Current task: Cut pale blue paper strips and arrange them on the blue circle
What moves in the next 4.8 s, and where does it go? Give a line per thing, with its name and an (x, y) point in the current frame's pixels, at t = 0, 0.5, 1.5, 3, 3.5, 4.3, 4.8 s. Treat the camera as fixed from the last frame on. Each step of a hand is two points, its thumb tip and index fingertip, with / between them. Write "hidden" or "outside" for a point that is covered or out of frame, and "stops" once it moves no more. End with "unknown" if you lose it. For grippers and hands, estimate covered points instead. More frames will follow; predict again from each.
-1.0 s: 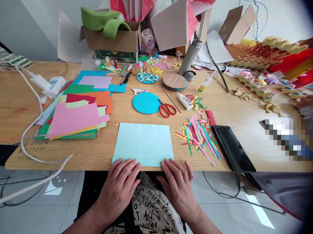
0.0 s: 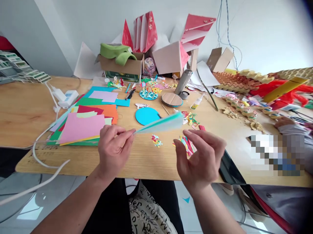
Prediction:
pale blue paper sheet: (164, 123) (154, 96) (164, 136) (147, 156) stops
left hand: (132, 134)/(136, 131) (155, 153)/(158, 139) (132, 140)/(139, 144) (126, 170)/(128, 175) (127, 166)/(120, 172) (126, 163)/(118, 171) (124, 163)/(118, 172)
right hand: (176, 141)/(181, 133) (171, 126)/(165, 125) (192, 145)/(185, 141) (168, 175)/(164, 176) (165, 168)/(168, 175) (169, 168)/(172, 172) (170, 166)/(173, 171)

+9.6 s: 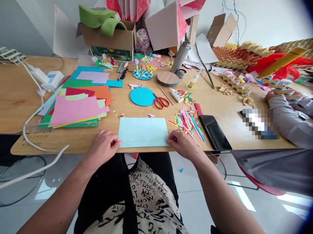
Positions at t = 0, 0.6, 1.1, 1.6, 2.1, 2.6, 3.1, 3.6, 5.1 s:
left hand: (121, 141)/(114, 148) (120, 142)/(116, 148) (120, 143)/(116, 148) (120, 143)/(117, 148) (120, 143)/(116, 149) (119, 146)/(126, 149) (128, 158)/(139, 144) (131, 157)/(145, 144) (117, 158)/(128, 145)
right hand: (170, 141)/(170, 143) (169, 140)/(170, 143) (168, 141)/(171, 143) (169, 141)/(171, 144) (170, 140)/(170, 145) (169, 140)/(170, 145) (170, 141)/(168, 141) (174, 148)/(164, 143) (154, 162)/(163, 145)

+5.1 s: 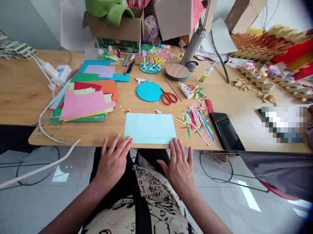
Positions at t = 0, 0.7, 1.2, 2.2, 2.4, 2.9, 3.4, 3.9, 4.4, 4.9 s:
pale blue paper sheet: (150, 128) (150, 128) (150, 128) (152, 132) (152, 133) (156, 110) (169, 73) (164, 78) (151, 73) (141, 65)
left hand: (123, 152)/(134, 140) (125, 151)/(134, 141) (126, 151)/(134, 140) (137, 145)/(137, 147) (140, 147)/(138, 145) (150, 122)/(151, 109) (148, 79)/(152, 76) (155, 92)/(151, 94) (144, 77)/(151, 78) (137, 74)/(142, 75)
right hand: (159, 158)/(170, 141) (143, 157)/(149, 138) (158, 154)/(160, 138) (168, 148)/(163, 143) (169, 147)/(163, 144) (179, 113)/(169, 108) (178, 76)/(171, 88) (166, 75)/(166, 82) (154, 83)/(154, 84) (171, 78)/(169, 82)

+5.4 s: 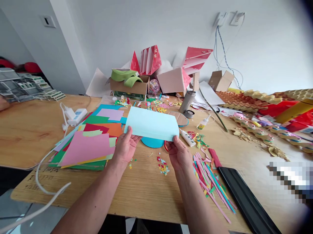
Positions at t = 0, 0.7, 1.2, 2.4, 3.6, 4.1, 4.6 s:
pale blue paper sheet: (152, 124) (161, 124) (164, 133) (157, 131) (156, 126) (161, 137) (165, 142)
left hand: (132, 126)/(136, 125) (140, 132)/(141, 132) (153, 141)/(153, 137) (147, 135)/(151, 136) (140, 132)/(144, 130) (134, 128)/(139, 125) (133, 126)/(138, 125)
right hand: (175, 137)/(174, 137) (184, 135)/(182, 137) (158, 142)/(160, 149) (198, 133)/(184, 134) (190, 132)/(181, 135) (197, 135)/(191, 141) (217, 142)/(206, 146)

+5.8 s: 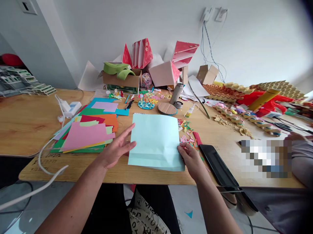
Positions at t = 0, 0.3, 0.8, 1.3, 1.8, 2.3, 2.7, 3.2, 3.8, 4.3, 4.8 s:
pale blue paper sheet: (156, 141) (153, 153) (152, 146) (151, 153) stops
left hand: (136, 144)/(135, 127) (138, 155)/(134, 136) (139, 154)/(134, 130) (131, 156)/(132, 139) (142, 176)/(148, 162) (152, 188)/(155, 169) (153, 188)/(155, 169) (149, 194)/(154, 168) (143, 193)/(154, 168) (141, 196)/(155, 169) (144, 196)/(156, 168)
right hand: (177, 147)/(178, 150) (175, 150)/(176, 152) (177, 147)/(177, 148) (174, 152)/(174, 153) (174, 154)/(175, 155) (179, 156)/(181, 159) (148, 188)/(150, 161) (147, 190)/(151, 160) (150, 192)/(154, 162) (155, 190)/(160, 161) (149, 198)/(153, 161)

